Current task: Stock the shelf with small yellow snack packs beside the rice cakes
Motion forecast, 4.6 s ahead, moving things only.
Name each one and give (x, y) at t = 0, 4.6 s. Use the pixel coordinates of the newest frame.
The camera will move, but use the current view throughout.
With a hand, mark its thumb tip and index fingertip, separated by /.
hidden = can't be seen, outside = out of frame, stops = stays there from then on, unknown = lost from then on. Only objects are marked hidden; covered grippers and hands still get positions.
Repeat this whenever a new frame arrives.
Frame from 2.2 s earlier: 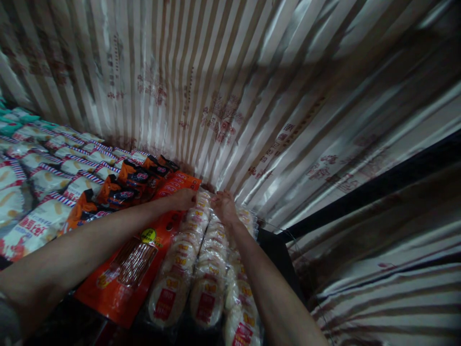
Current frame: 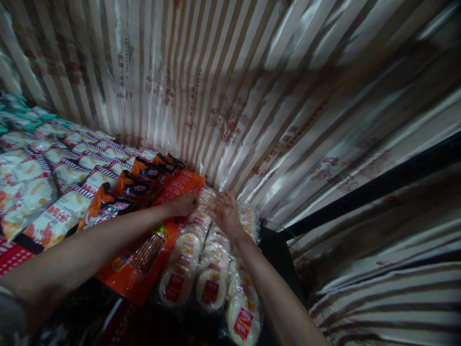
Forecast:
left hand: (195, 205)/(196, 207) (188, 220)/(190, 220)

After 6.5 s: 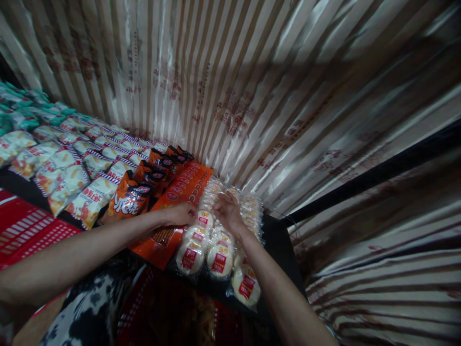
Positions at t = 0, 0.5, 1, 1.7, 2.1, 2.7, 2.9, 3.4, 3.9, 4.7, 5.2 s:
left hand: (195, 225)/(194, 225) (195, 216)/(197, 218) (197, 215)/(199, 215) (196, 215)/(197, 215) (188, 223)/(186, 226) (187, 225)/(189, 229) (189, 222)/(191, 225) (191, 220)/(192, 224) (190, 223)/(192, 225) (193, 263)/(202, 245) (194, 259)/(203, 246)
right hand: (214, 210)/(213, 214) (214, 210)/(213, 213) (214, 211)/(214, 211) (213, 220)/(213, 221) (213, 220)/(212, 221) (213, 220)/(212, 221) (214, 220)/(212, 221) (209, 227)/(207, 222) (193, 251)/(196, 229) (203, 211)/(204, 197) (198, 189)/(209, 184)

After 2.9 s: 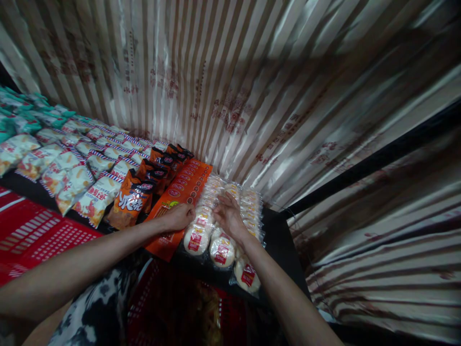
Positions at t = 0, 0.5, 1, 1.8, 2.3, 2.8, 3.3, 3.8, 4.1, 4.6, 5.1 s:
left hand: (191, 217)/(193, 220) (193, 215)/(194, 219) (192, 217)/(194, 220) (197, 255)/(204, 238) (198, 252)/(205, 239) stops
right hand: (215, 214)/(213, 215) (211, 221)/(209, 217) (196, 244)/(198, 224) (204, 206)/(205, 193) (199, 186)/(209, 180) (198, 186)/(208, 181) (199, 187)/(207, 182) (196, 192)/(202, 184) (195, 192)/(201, 185) (197, 189)/(203, 182) (209, 186)/(214, 180)

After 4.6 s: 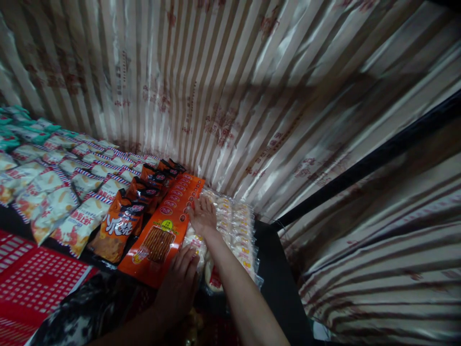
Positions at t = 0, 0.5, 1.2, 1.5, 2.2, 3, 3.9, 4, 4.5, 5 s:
left hand: (191, 274)/(199, 259) (193, 273)/(199, 258) (192, 274)/(199, 259) (199, 279)/(204, 258) (216, 289)/(223, 271) (216, 290)/(222, 270) (215, 289)/(221, 270) (214, 289)/(221, 270) (212, 292)/(219, 272) outside/(250, 335)
right hand: (189, 205)/(196, 197) (202, 202)/(206, 194) (225, 263)/(228, 242) (218, 266)/(223, 245) (214, 235)/(219, 221) (206, 215)/(211, 205) (239, 223)/(243, 214) (238, 223)/(242, 215) (263, 249)/(268, 235) (255, 293)/(265, 271)

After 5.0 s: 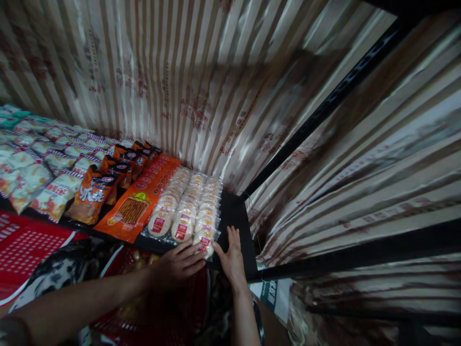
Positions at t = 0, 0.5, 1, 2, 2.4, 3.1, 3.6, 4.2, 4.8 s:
left hand: (192, 273)/(204, 265) (196, 261)/(208, 255) (200, 253)/(209, 247) stops
right hand: (214, 241)/(226, 227) (211, 239)/(220, 226) (214, 236)/(220, 226) (211, 188)/(214, 184) (213, 181)/(215, 178) (212, 181)/(214, 178) unknown

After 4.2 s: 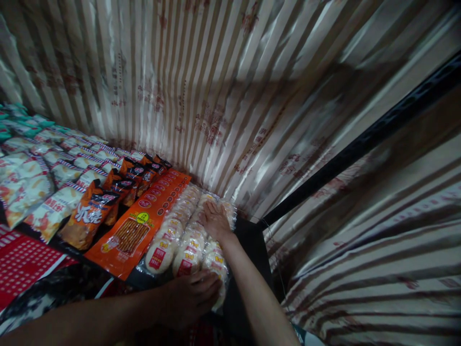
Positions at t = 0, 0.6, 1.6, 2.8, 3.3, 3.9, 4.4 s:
left hand: (207, 314)/(221, 295) (207, 313)/(219, 295) (206, 310)/(218, 298) (151, 283)/(162, 262) (151, 287)/(162, 265) (161, 273)/(171, 250) (171, 279)/(177, 253)
right hand: (201, 213)/(204, 204) (178, 212)/(184, 200) (191, 219)/(200, 208) (213, 297)/(234, 277) (209, 298)/(235, 276) (207, 270)/(220, 246) (169, 208)/(177, 198)

